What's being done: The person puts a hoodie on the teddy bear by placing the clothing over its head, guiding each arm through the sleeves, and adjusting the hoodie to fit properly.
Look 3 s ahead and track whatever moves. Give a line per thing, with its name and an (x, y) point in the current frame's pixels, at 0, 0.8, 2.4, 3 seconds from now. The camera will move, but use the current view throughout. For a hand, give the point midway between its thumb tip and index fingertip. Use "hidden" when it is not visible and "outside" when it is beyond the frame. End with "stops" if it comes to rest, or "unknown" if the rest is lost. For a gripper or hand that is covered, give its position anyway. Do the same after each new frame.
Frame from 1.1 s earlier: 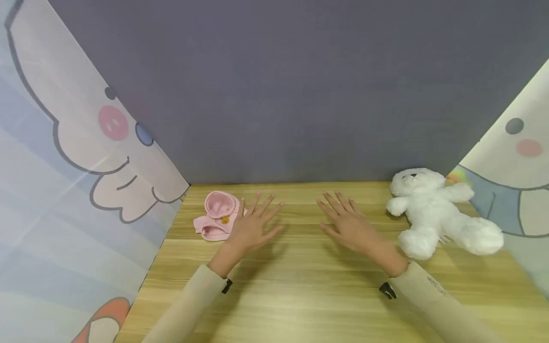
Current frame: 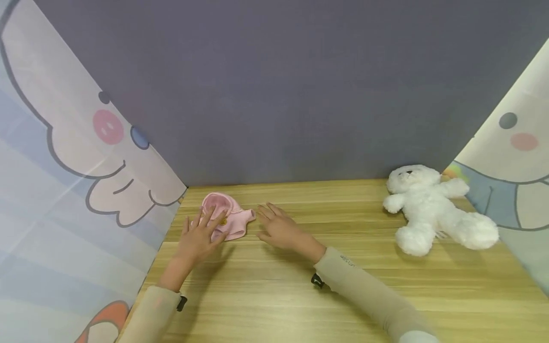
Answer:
left hand: (222, 225) (206, 224) (217, 223) unknown
right hand: (254, 227) (222, 229) (252, 211) unknown

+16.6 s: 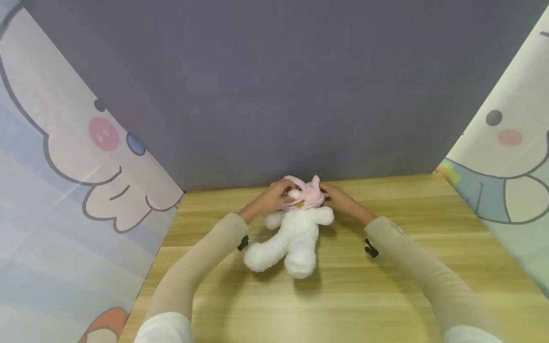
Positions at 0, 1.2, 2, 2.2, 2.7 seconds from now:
white teddy bear: (297, 228) (294, 237) (311, 229) (311, 226) (312, 224)
left hand: (295, 196) (280, 205) (292, 200) (291, 195) (299, 213)
right hand: (319, 196) (317, 210) (315, 198) (318, 194) (320, 200)

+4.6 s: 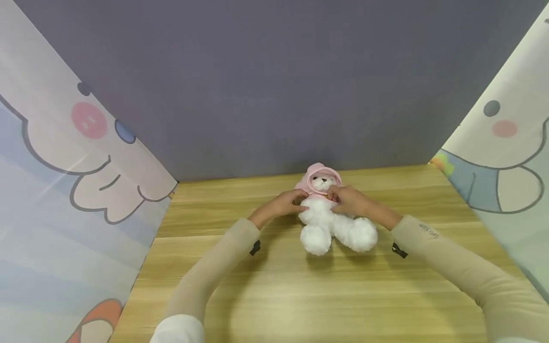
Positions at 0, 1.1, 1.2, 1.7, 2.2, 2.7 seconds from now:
small pink hoodie: (317, 186) (321, 185) (323, 184) (324, 181) (324, 172) (311, 172)
left hand: (309, 207) (305, 199) (301, 195) (307, 197) (307, 186) (302, 169)
right hand: (333, 207) (336, 205) (341, 202) (335, 202) (321, 205) (311, 202)

